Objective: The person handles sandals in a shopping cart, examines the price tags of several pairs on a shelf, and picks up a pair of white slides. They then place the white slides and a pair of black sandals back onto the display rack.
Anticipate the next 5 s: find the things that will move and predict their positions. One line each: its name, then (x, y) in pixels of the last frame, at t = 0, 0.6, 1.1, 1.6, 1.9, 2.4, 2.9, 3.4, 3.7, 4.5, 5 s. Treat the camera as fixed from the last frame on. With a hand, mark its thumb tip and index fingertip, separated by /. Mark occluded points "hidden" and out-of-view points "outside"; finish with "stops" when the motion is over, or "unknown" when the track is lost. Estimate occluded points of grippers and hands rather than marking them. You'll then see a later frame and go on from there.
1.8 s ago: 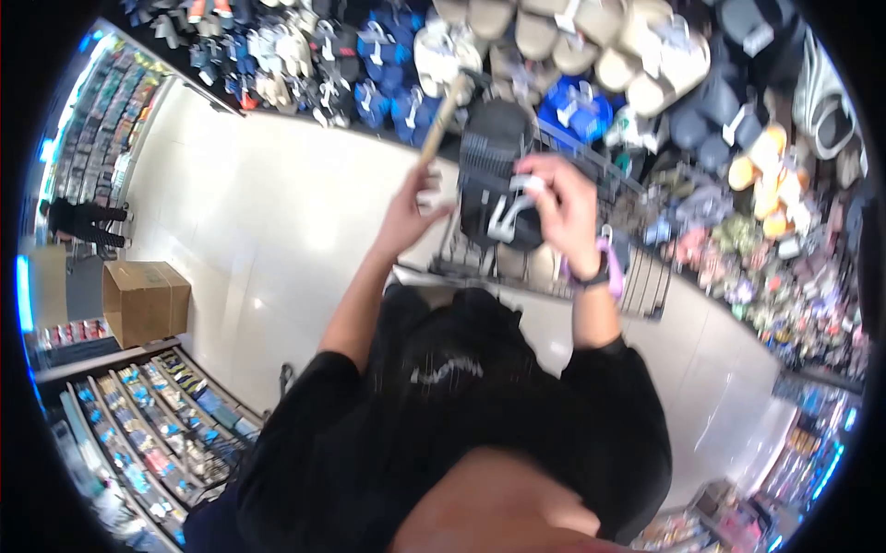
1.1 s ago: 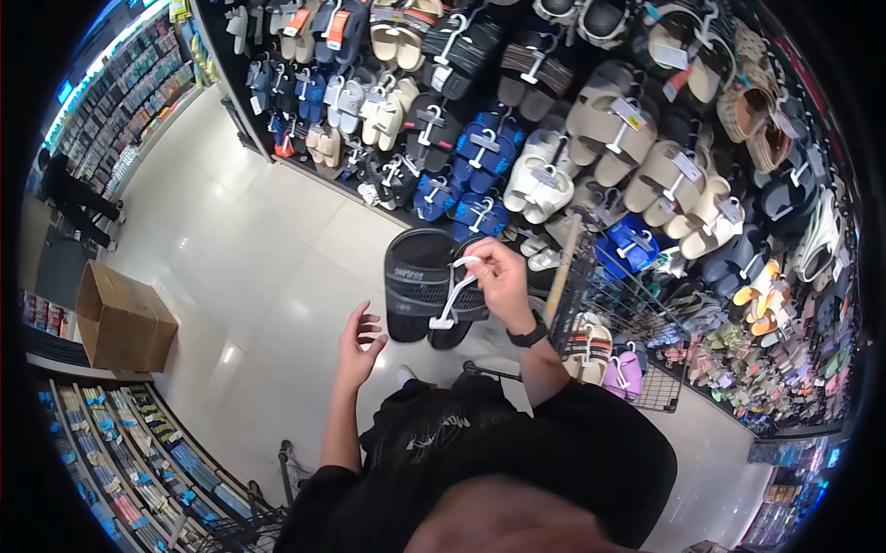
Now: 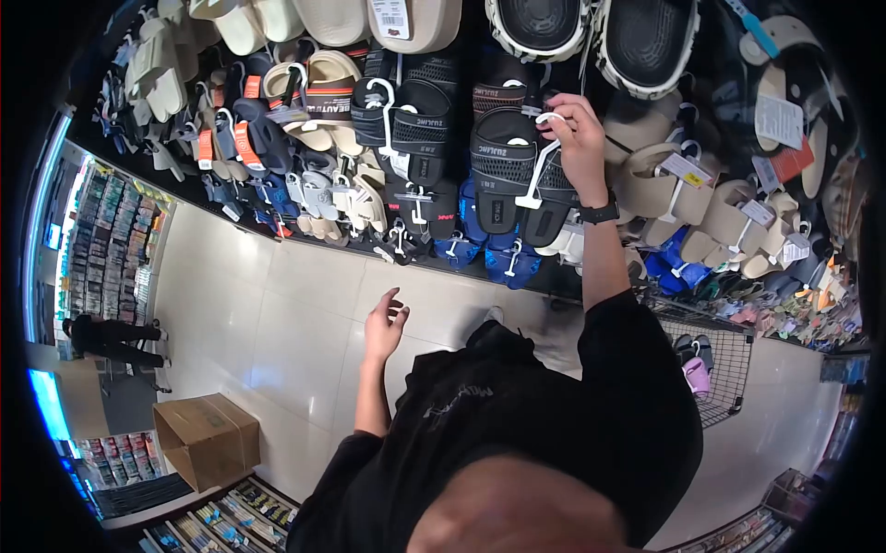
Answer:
wire shopping cart: (706, 366) (706, 366) (665, 383) (625, 392) (575, 415) (492, 411) (380, 390) (298, 380) (288, 353) (275, 318) (277, 315)
pair of beige slides with striped straps: (643, 384) (643, 384) (643, 384) (643, 384) (643, 384) (643, 384) (643, 384) (643, 384) (309, 353) (252, 267) (304, 197)
left hand: (407, 311)/(398, 291) (411, 294)/(409, 273) (345, 316)/(347, 300) (360, 354)/(365, 337) (412, 429)/(420, 412) (365, 428)/(349, 401) (282, 395)/(269, 374) (222, 366)/(218, 361) (215, 350)/(211, 345) (204, 313)/(201, 307) (204, 310)/(201, 304)
right hand: (554, 115)/(550, 116) (611, 159)/(617, 154) (597, 390)/(617, 393) (540, 395)/(562, 397) (452, 436)/(474, 428) (451, 483)/(458, 478) (364, 446)/(371, 447) (299, 412)/(301, 408) (309, 339)/(313, 332) (258, 257)/(263, 253) (304, 158)/(307, 161)

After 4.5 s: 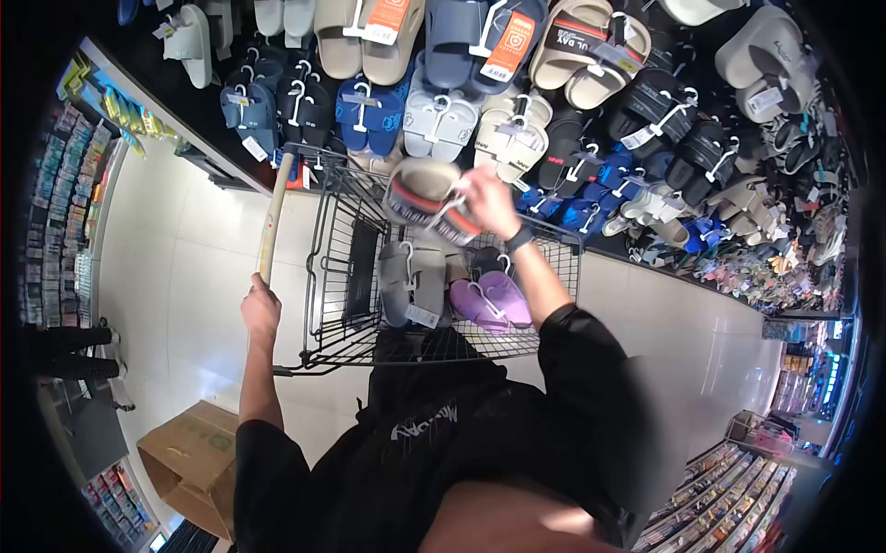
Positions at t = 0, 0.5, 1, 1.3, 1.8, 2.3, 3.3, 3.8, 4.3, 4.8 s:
wire shopping cart: (436, 276) (440, 273) (453, 268) (461, 272) (463, 272) (465, 272) (458, 311) (488, 328) (508, 398) (573, 384)
pair of beige slides with striped straps: (435, 202) (562, 128) (572, 92) (585, 89) (591, 76) (581, 73) hidden hidden hidden hidden
right hand: (461, 188)/(464, 183) (593, 94)/(592, 97) (613, 65)/(609, 56) (627, 60)/(624, 55) (627, 36)/(626, 38) (627, 26)/(625, 27) (521, 400)/(526, 395) (530, 394)/(537, 377) (544, 390)/(545, 375) (524, 381)/(541, 363)

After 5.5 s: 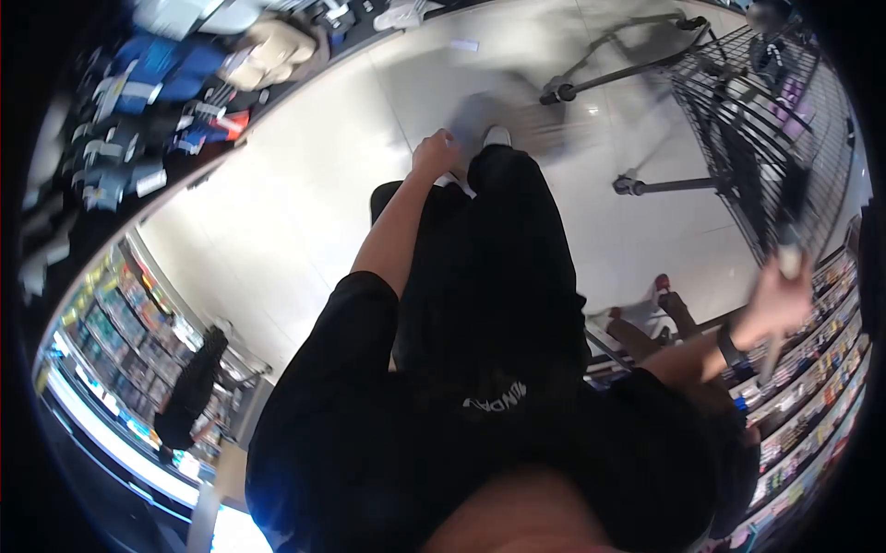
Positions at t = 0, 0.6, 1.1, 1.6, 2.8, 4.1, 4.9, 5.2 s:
wire shopping cart: (761, 138) (714, 101) hidden hidden (790, 101) stops
left hand: (457, 145)/(449, 139) (467, 52)/(471, 38) unknown
right hand: (779, 245)/(801, 246) (796, 161)/(809, 171) unknown

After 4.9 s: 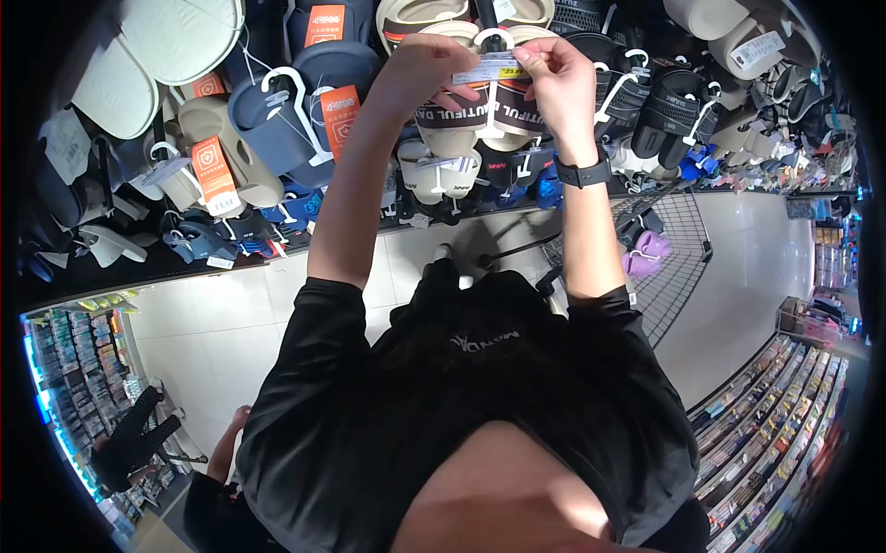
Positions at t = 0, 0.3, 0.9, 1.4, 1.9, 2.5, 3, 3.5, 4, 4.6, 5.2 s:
wire shopping cart: (644, 263) (644, 263) (644, 263) (644, 263) (644, 263) (644, 263) (618, 273) (625, 282) (644, 276) (682, 261) (712, 258)
price tag with yellow label: (491, 68) (491, 69) (492, 67) (491, 73) (490, 73) (495, 75) (528, 76) (528, 76) (528, 76) (528, 76) hidden
left hand: (475, 58)/(474, 65) (471, 52)/(476, 61) (476, 54)/(478, 59) (478, 58)/(478, 65) (468, 60)/(468, 68) (467, 59)/(469, 67) (523, 247)/(509, 237) (573, 296)/(556, 273) (614, 279)/(603, 258) (677, 254)/(670, 231) (717, 280)/(711, 263)
right hand: (518, 51)/(521, 52) (516, 50)/(522, 52) (519, 47)/(525, 46) (522, 52)/(526, 52) (517, 50)/(520, 51) (533, 69)/(537, 60) (624, 361)/(627, 358) (626, 386)/(635, 379) (658, 365)/(657, 362) (691, 336)/(694, 334) (725, 338)/(730, 328)

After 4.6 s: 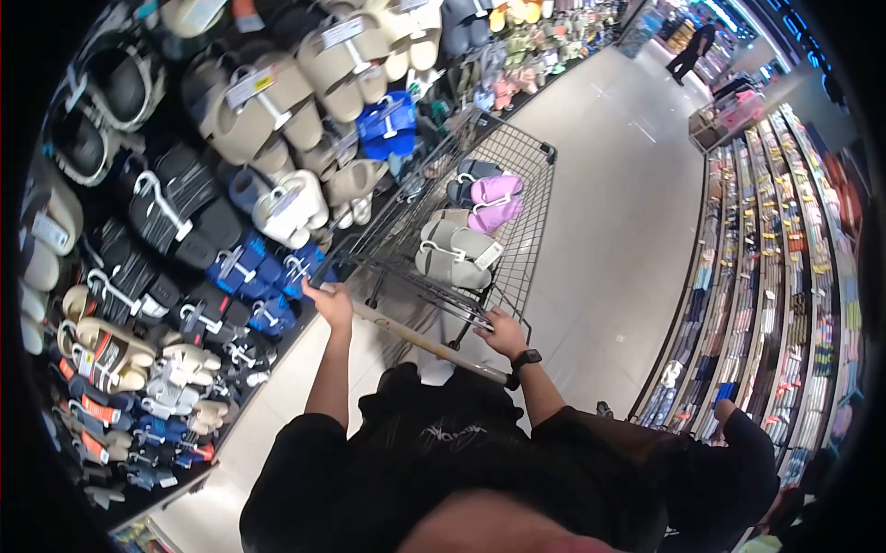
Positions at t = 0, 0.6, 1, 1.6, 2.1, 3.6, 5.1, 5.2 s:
wire shopping cart: (457, 235) (536, 187) (552, 177) (557, 170) (549, 156) (527, 144) (510, 164) (510, 164)
pair of grayish-white slides: (454, 250) (454, 250) (454, 250) (454, 250) (524, 182) (559, 112) (351, 540) (331, 539)
left hand: (338, 285)/(306, 277) (453, 239)/(415, 237) (469, 217)/(440, 217) (499, 190)/(476, 184) (532, 216)/(513, 209) (525, 190)/(512, 191) (357, 544)/outside (337, 543)/(323, 552)
right hand: (476, 331)/(485, 321) (555, 277)/(555, 257) (603, 255)/(598, 246) (593, 177)/(589, 179) (530, 167)/(525, 166) (578, 103)/(574, 104) (312, 548)/(313, 548) (291, 544)/(292, 544)

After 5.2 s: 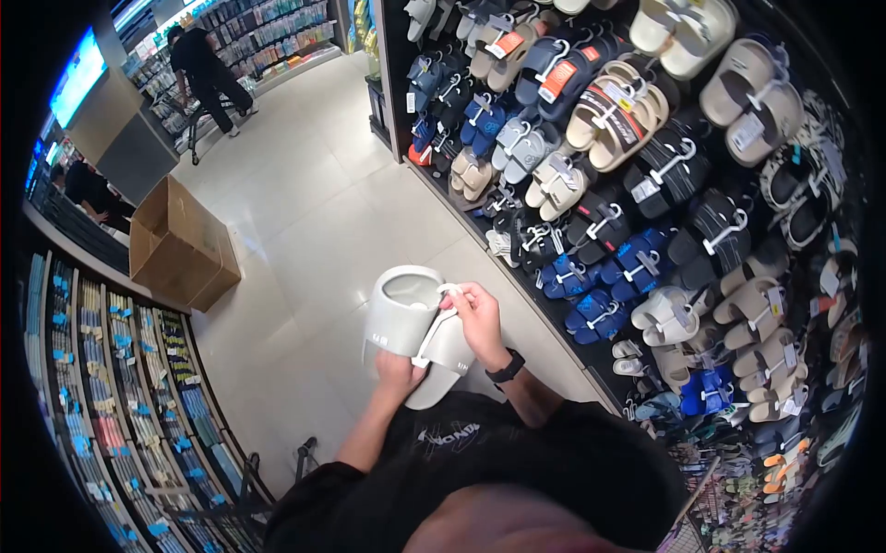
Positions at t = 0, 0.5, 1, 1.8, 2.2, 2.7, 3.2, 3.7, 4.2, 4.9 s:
pair of grayish-white slides: (418, 333) (396, 169) (404, 89) (451, 37) (454, 32) (465, 33) stops
left hand: (426, 347)/(417, 324) (396, 184)/(391, 169) (407, 95)/(404, 82) (445, 40)/(446, 33) (451, 30)/(454, 23) (440, 50)/(445, 44) (393, 138)/(396, 138) (382, 158)/(380, 157) (511, 350)/(512, 351) (491, 319)/(488, 313)
right hand: (451, 293)/(447, 292) (430, 137)/(435, 130) (425, 54)/(428, 57) (467, 14)/(469, 17) (472, 8)/(473, 8) (457, 8)/(459, 5) (390, 184)/(395, 197) (401, 259)/(404, 271) (373, 416)/(372, 415) (427, 511)/(425, 507)

